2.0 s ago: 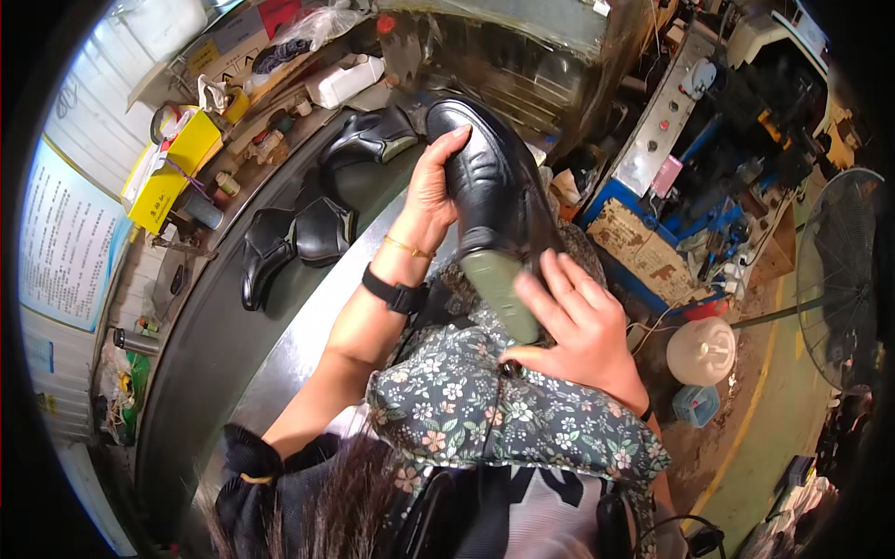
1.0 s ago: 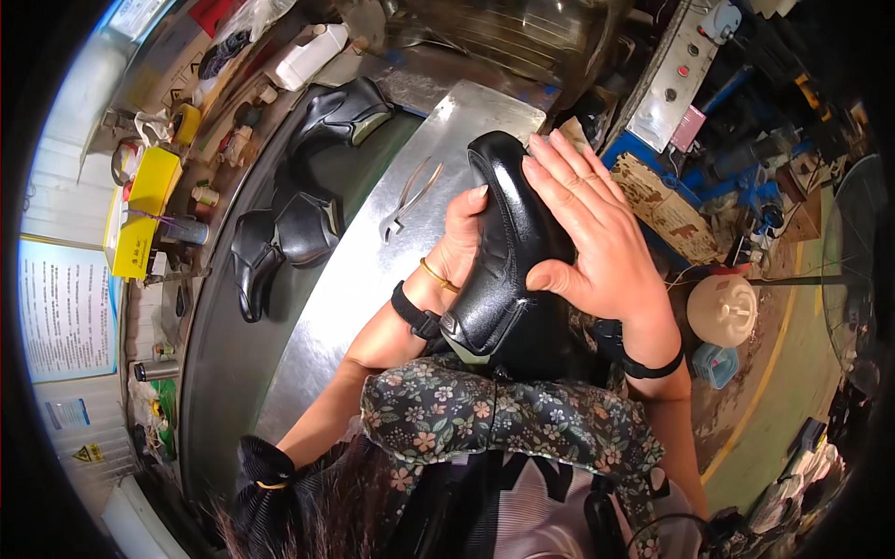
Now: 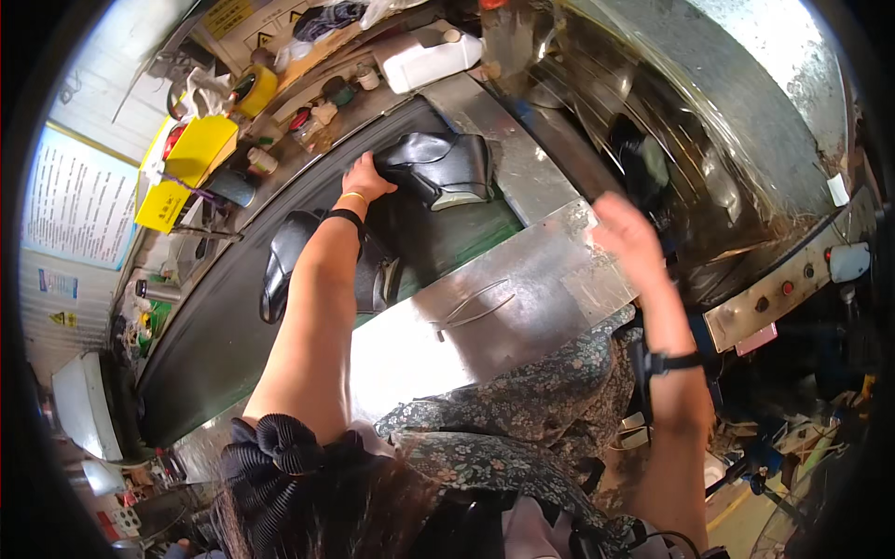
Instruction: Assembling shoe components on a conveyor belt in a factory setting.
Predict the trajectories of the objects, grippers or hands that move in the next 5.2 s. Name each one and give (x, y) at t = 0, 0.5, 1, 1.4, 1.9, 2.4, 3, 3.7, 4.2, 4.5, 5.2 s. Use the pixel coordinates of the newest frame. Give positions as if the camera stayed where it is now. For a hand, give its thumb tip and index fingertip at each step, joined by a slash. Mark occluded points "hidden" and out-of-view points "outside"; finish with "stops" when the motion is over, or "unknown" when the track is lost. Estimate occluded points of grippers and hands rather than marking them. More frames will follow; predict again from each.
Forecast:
black leather ankle boot on last: (436, 168) (456, 165) (447, 221) (394, 319) (425, 309) (422, 308) (558, 431) (559, 427) (585, 428) (595, 413) (548, 411)
left hand: (392, 187)/(369, 152) (413, 181)/(399, 146) (378, 249)/(370, 219) (385, 393)/(357, 371) (408, 380)/(374, 354) (391, 372)/(394, 341) (562, 377)/(560, 330) (584, 406)/(602, 370) (613, 414)/(628, 369) (599, 368)/(614, 348) (521, 379)/(534, 365)
right hand: (600, 233)/(601, 201) (603, 437)/(607, 425) (657, 248)/(660, 238) (670, 173)/(685, 164) (622, 159)/(641, 143) (671, 355)/(674, 350) (592, 399)/(608, 372) (589, 421)/(583, 407) (591, 457)/(608, 432) (600, 444)/(625, 410) (552, 431)/(596, 408)

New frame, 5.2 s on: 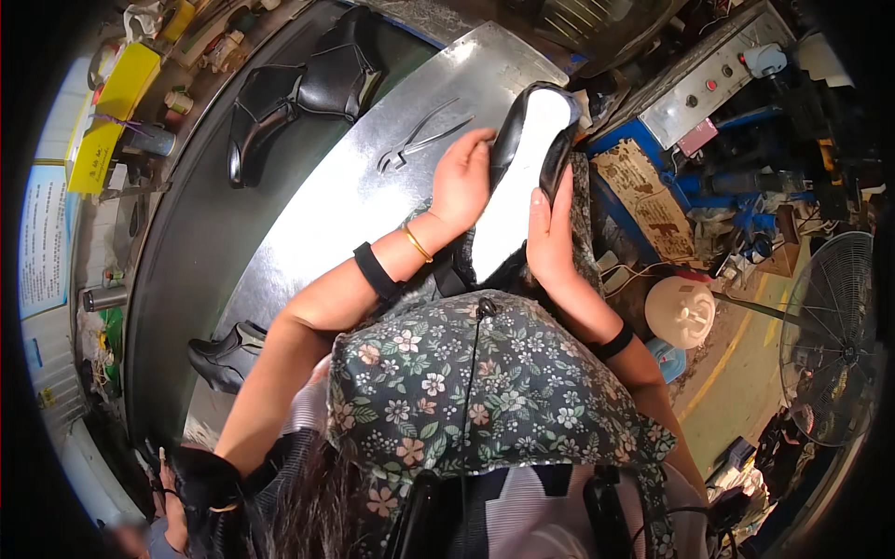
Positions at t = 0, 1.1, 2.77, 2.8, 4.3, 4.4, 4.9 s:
black leather ankle boot on last: (522, 184) (521, 205) (553, 277) (553, 277) hidden hidden hidden
black leather ankle boot on last: (340, 70) (340, 70) (340, 70) (340, 70) (558, 168) (552, 190) (573, 212)
left hand: (482, 143)/(491, 136) (562, 153)/(566, 123) (520, 173)/(529, 140) (493, 142)/(494, 117) (494, 223)/(524, 233) (496, 197)/(533, 190) (575, 164)/(569, 123)
right hand: (534, 196)/(569, 166) (569, 151)/(564, 124) (640, 280)/(618, 266) (636, 286)/(616, 268) (592, 96)/(589, 80) (581, 128)/(576, 120) (573, 163)/(587, 134)

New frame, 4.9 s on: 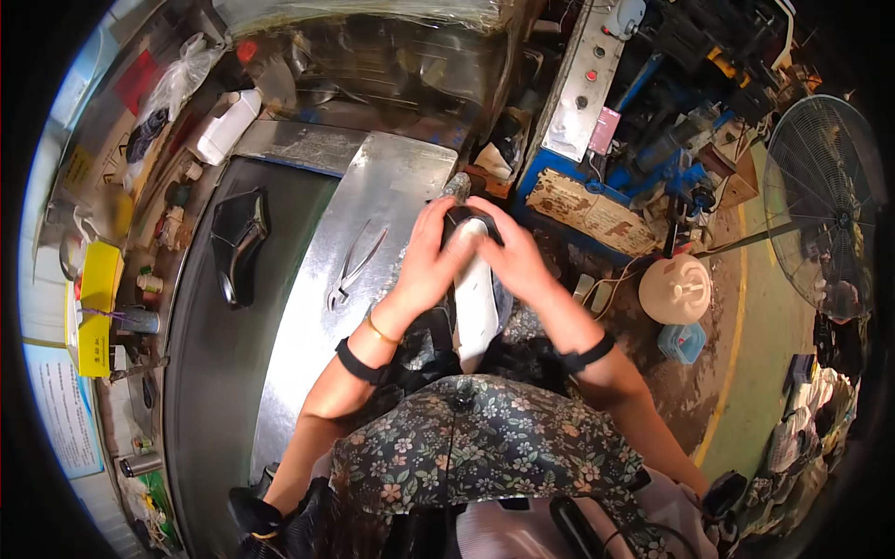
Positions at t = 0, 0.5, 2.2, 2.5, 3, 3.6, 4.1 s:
black leather ankle boot on last: (471, 291) (473, 286) (426, 294) (438, 291) (441, 288) (516, 312) (406, 141)
left hand: (470, 239)/(451, 204) (470, 245)/(447, 210) (383, 237)/(396, 225) (453, 221)/(460, 216) (465, 235)/(466, 214) (524, 386)/(560, 307) (283, 287)/(275, 279)
right hand: (470, 238)/(474, 203) (501, 256)/(478, 266) (444, 296)/(468, 248) (476, 207)/(455, 196) (481, 223)/(458, 213) (581, 280)/(539, 266) (465, 129)/(450, 127)

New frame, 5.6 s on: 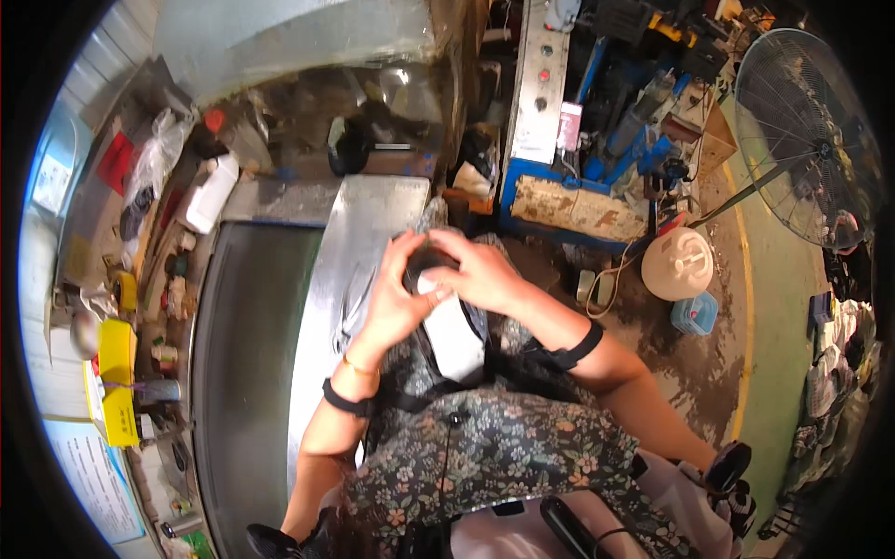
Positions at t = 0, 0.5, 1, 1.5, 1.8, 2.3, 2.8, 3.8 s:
black leather ankle boot on last: (450, 319) (463, 316) (465, 301) (421, 293) (412, 289) (410, 288) (432, 287) (441, 297)
left hand: (448, 295)/(421, 236) (439, 276)/(427, 244) (445, 258)/(431, 229) (389, 259)/(387, 273) (394, 302)/(372, 285) (396, 293)/(373, 289) (366, 266)/(389, 246) (421, 263)/(406, 228)
right hand: (433, 282)/(434, 245) (479, 279)/(464, 282) (468, 285)/(474, 272) (430, 289)/(438, 254) (428, 284)/(425, 262) (418, 274)/(426, 261) (453, 289)/(454, 257) (419, 219)/(400, 220)

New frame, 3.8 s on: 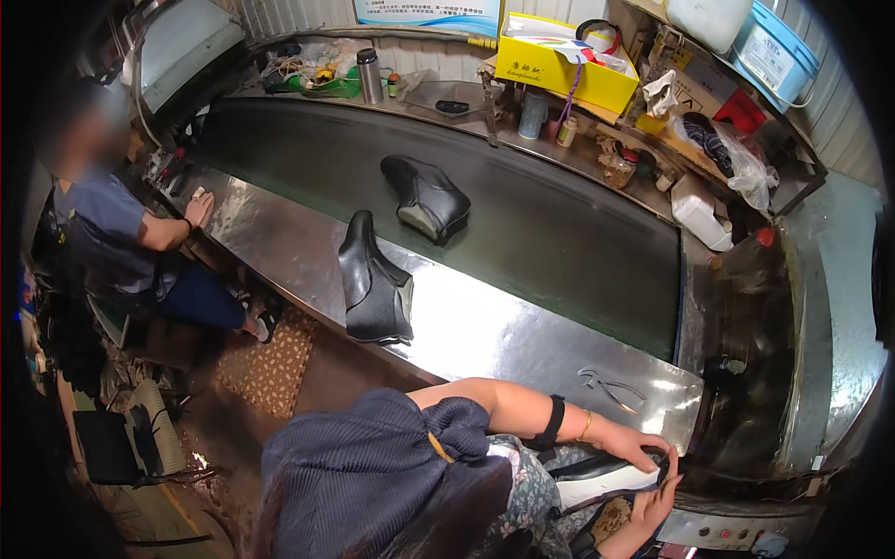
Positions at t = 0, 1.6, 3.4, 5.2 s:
black leather ankle boot on last: (608, 479) (577, 520) hidden (728, 397)
black leather ankle boot on last: (375, 284) (375, 284) (375, 284) (632, 461)
left hand: (646, 474)/(668, 457) (588, 374)/(599, 360) (595, 385)/(611, 366) (552, 479)/(598, 427)
right hand: (674, 471)/(673, 451) (611, 525)/(624, 511) (689, 410)/(697, 403) (682, 454)/(707, 440)

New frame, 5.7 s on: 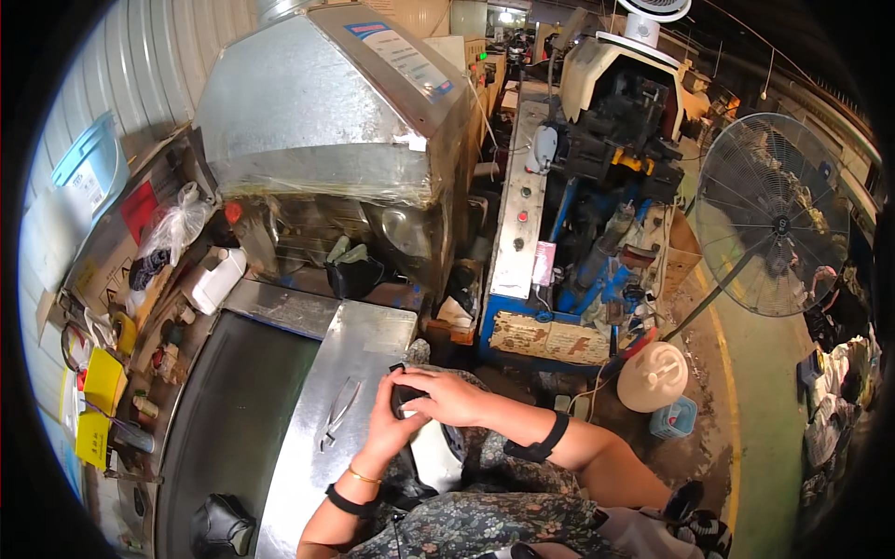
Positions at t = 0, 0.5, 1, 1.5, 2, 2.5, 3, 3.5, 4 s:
black leather ankle boot on last: (431, 436) (437, 432) (449, 438) (453, 435) (414, 431) (415, 429) (419, 438) (407, 442) (489, 419)
left hand: (429, 416)/(402, 373) (428, 395)/(405, 360) (417, 401)/(405, 378) (425, 398)/(410, 372) (387, 404)/(365, 408) (368, 402)/(376, 391) (405, 379)/(411, 364) (406, 410)/(389, 364) (481, 531)/(506, 508)
right hand: (408, 408)/(397, 379) (451, 428)/(448, 407) (455, 404)/(431, 421) (448, 413)/(451, 393) (409, 432)/(427, 400) (419, 430)/(426, 399) (413, 363)/(395, 357) (400, 384)/(388, 370) (505, 396)/(472, 390)

